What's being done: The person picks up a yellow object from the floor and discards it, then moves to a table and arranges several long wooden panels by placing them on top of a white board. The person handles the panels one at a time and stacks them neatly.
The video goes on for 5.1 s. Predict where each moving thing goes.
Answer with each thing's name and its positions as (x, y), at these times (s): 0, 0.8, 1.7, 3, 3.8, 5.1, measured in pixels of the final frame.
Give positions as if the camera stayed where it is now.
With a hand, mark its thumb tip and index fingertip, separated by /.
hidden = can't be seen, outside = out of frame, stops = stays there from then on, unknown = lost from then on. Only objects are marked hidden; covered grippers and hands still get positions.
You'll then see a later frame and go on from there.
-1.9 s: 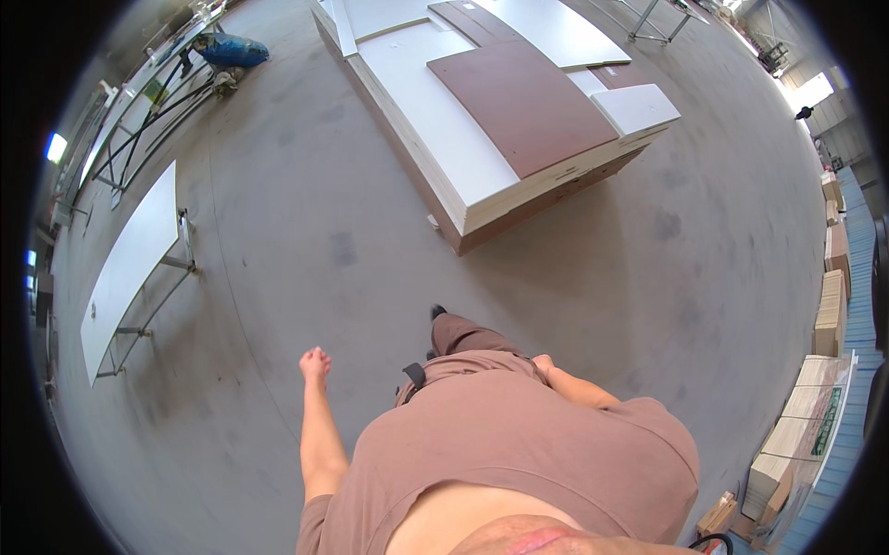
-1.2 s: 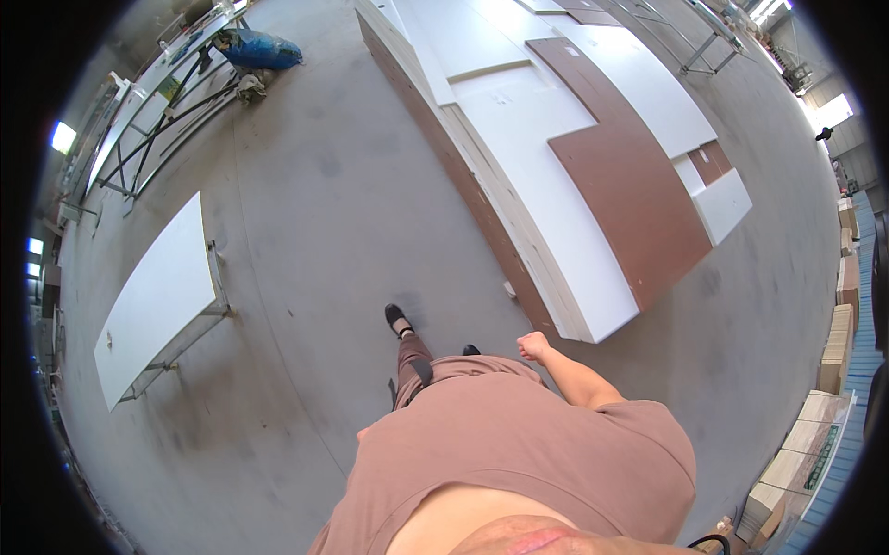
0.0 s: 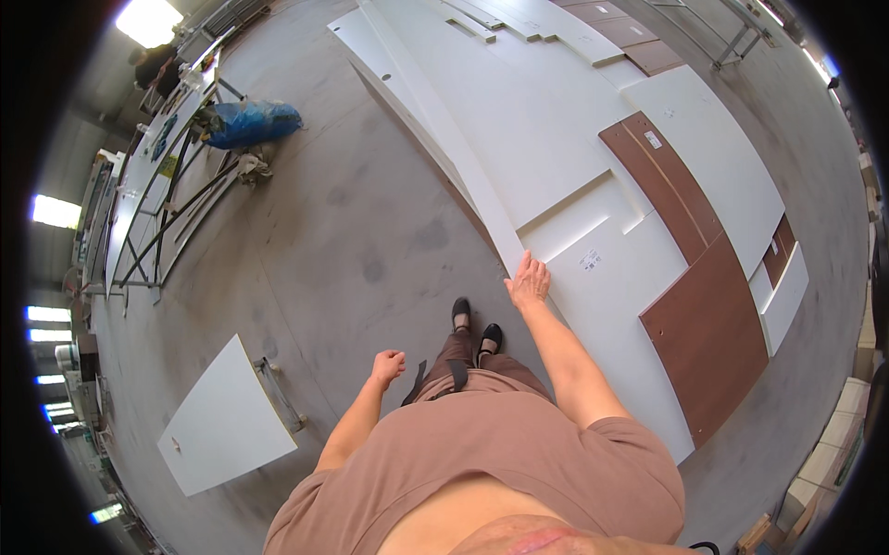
long white wooden strip: (449, 136) (499, 124) (601, 270) (564, 288) (566, 296) (499, 279)
left hand: (404, 353)/(404, 355) (467, 146)/(473, 157) (567, 298)/(564, 299) (520, 239)/(497, 249) (525, 232)/(506, 239) (503, 247)/(485, 255)
right hand: (509, 281)/(531, 250) (564, 362)/(585, 332) (623, 445)/(655, 436) (619, 425)/(646, 418) (620, 436)/(645, 428) (615, 443)/(608, 444)

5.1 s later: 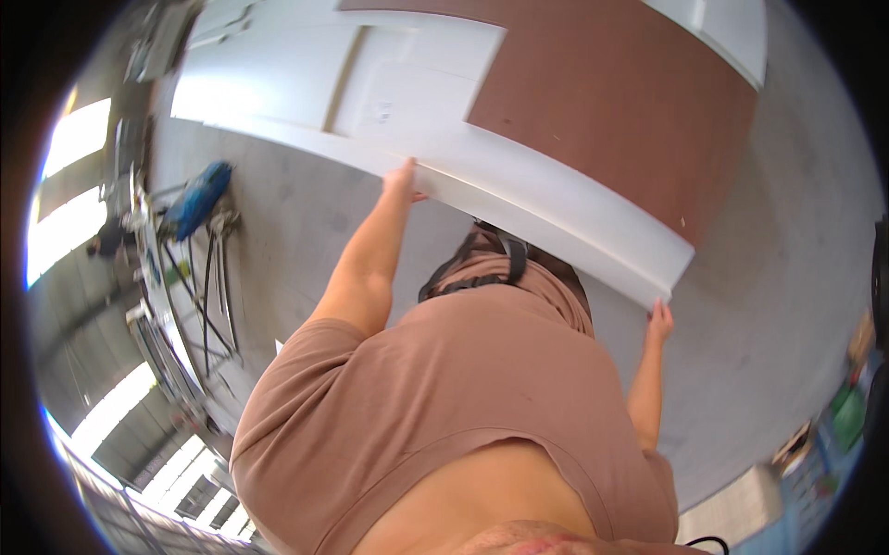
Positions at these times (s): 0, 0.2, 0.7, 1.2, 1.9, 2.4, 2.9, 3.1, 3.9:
long white wooden strip: (438, 185) (450, 183) (482, 166) (454, 123) stops
left hand: (417, 156)/(412, 172) (436, 163)/(432, 179) (467, 173)/(469, 198) (401, 267)/(407, 273) (395, 268)/(403, 273) (389, 267)/(395, 271) (378, 245)/(385, 249) (366, 228)/(373, 231) (295, 116)/(298, 115)
right hand: (661, 299)/(656, 303) (666, 307)/(661, 313) (661, 253)/(677, 235) (451, 123)/(451, 104) (393, 134)/(382, 102) (408, 130)/(398, 95) (406, 137)/(392, 107) (406, 140)/(393, 113) (366, 136)/(358, 110)

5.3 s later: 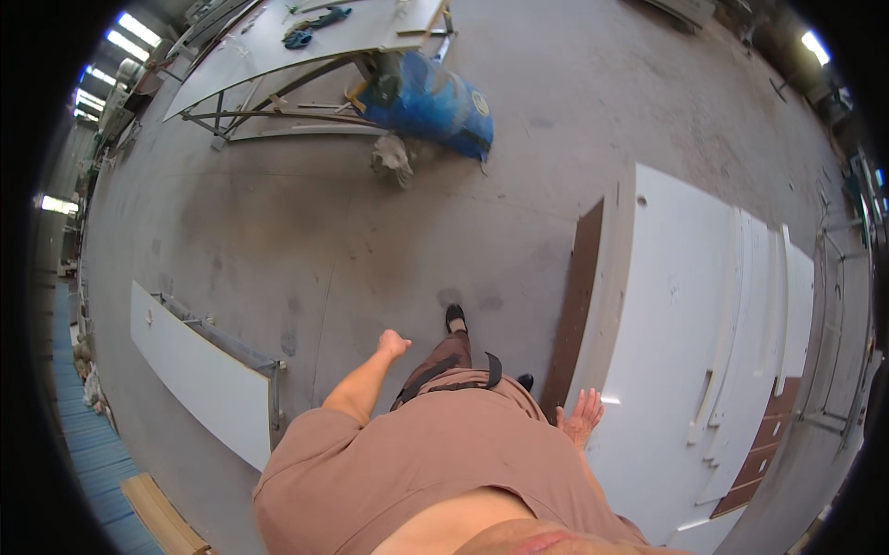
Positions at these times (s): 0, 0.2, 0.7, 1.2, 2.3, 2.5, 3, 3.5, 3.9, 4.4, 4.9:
left hand: (402, 337)/(401, 335) (404, 310)/(400, 308) (406, 292)/(400, 291) (381, 283)/(382, 289) (276, 285)/(281, 287) (273, 292)/(277, 295) (212, 232)/(215, 234) (207, 253)/(209, 255) (179, 209)/(181, 211) (187, 173)/(188, 175) (204, 122)/(204, 124)
right hand: (559, 404)/(583, 387) (532, 340)/(551, 326) (505, 266)/(516, 271) (464, 222)/(478, 218) (307, 161)/(316, 159) (292, 156)/(300, 153) (251, 163)/(258, 162) (218, 131)/(223, 129) (230, 108)/(238, 106) (240, 78)/(249, 77) (246, 88)/(251, 90)

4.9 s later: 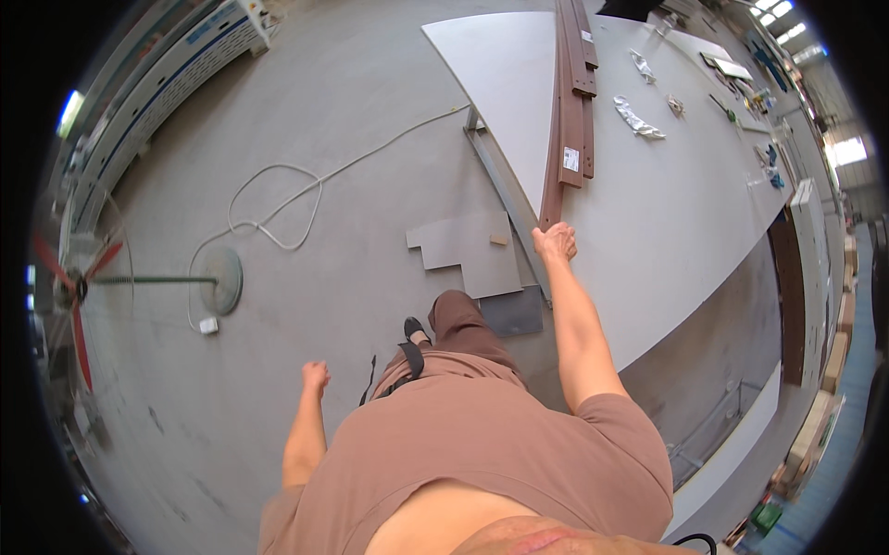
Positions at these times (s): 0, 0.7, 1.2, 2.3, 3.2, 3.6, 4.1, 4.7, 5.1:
bundle of long brown wooden strips: (569, 104) (569, 104) (565, 82) (522, 82) (541, 84) (542, 82) (553, 67) (533, 77) (518, 85)
left hand: (326, 365)/(328, 369) (446, 153)/(444, 156) (518, 118)/(516, 124) (531, 81)/(529, 85) (534, 109)/(532, 105) (529, 112)/(530, 108) (533, 77)/(536, 108) (521, 113)/(513, 120) (511, 125)/(500, 130)
right hand: (537, 232)/(558, 231) (544, 194)/(594, 178) (547, 228)/(584, 214) (527, 247)/(567, 252) (518, 257)/(541, 268) (493, 243)/(514, 259) (488, 250)/(522, 253) (471, 234)/(517, 230) (536, 210)/(569, 215)

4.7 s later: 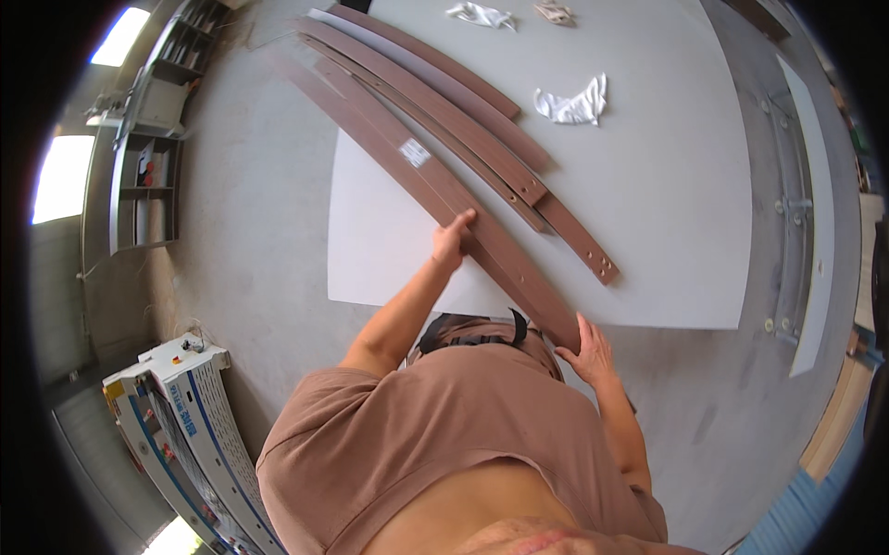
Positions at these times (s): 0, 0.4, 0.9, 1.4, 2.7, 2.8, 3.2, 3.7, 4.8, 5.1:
bundle of long brown wooden strips: (463, 215) (457, 225) (462, 220) (473, 223) (480, 227) (520, 239) (645, 308) (716, 299) (783, 214) (787, 163)
left hand: (470, 211)/(467, 216) (477, 231)/(473, 239) (476, 226)/(471, 237) (467, 219)/(467, 222) (468, 220)/(483, 217) (498, 218)/(513, 216) (646, 310)/(647, 298) (730, 320)/(725, 309) (797, 221)/(787, 217) (797, 168)/(788, 166)
right hand: (564, 344)/(586, 305) (568, 255)/(591, 228) (583, 309)/(587, 293) (563, 348)/(587, 321) (584, 371)/(597, 352) (601, 374)/(619, 355) (675, 404)/(692, 397) (716, 404)/(732, 399) (795, 307)/(805, 300) (806, 265)/(815, 258)

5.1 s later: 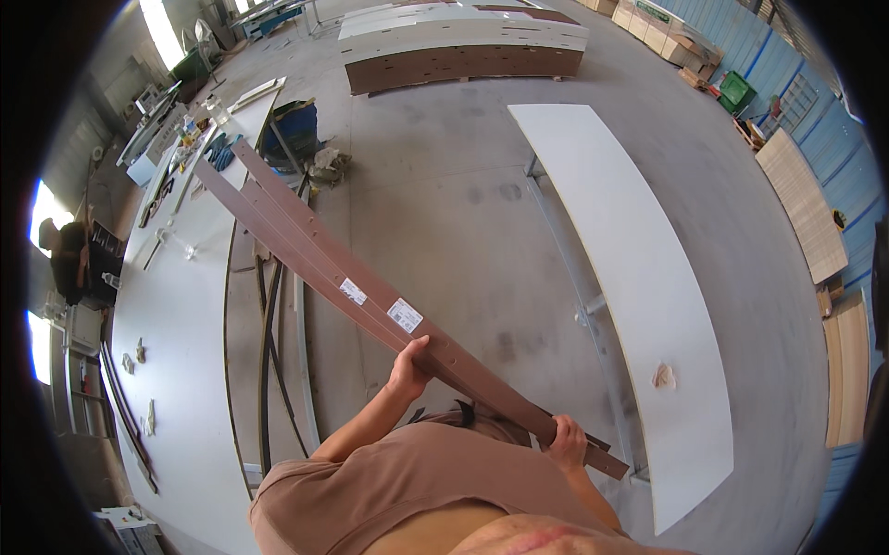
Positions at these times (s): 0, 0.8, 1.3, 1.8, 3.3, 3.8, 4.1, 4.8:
bundle of long brown wooden strips: (417, 336) (433, 180) (439, 115) (458, 77) (504, 37) (532, 39) (537, 49) (528, 62)
left hand: (423, 338)/(433, 334) (437, 171)/(446, 179) (440, 110)/(446, 121) (458, 72)/(463, 85) (497, 35)/(499, 43) (518, 35)/(519, 43) (525, 44)/(527, 56) (531, 48)/(529, 37)
right hand: (544, 433)/(556, 419) (552, 246)/(557, 223) (540, 165)/(543, 146) (550, 101)/(549, 86) (566, 48)/(562, 38) (580, 52)/(576, 44) (585, 60)/(580, 53) (604, 63)/(597, 55)

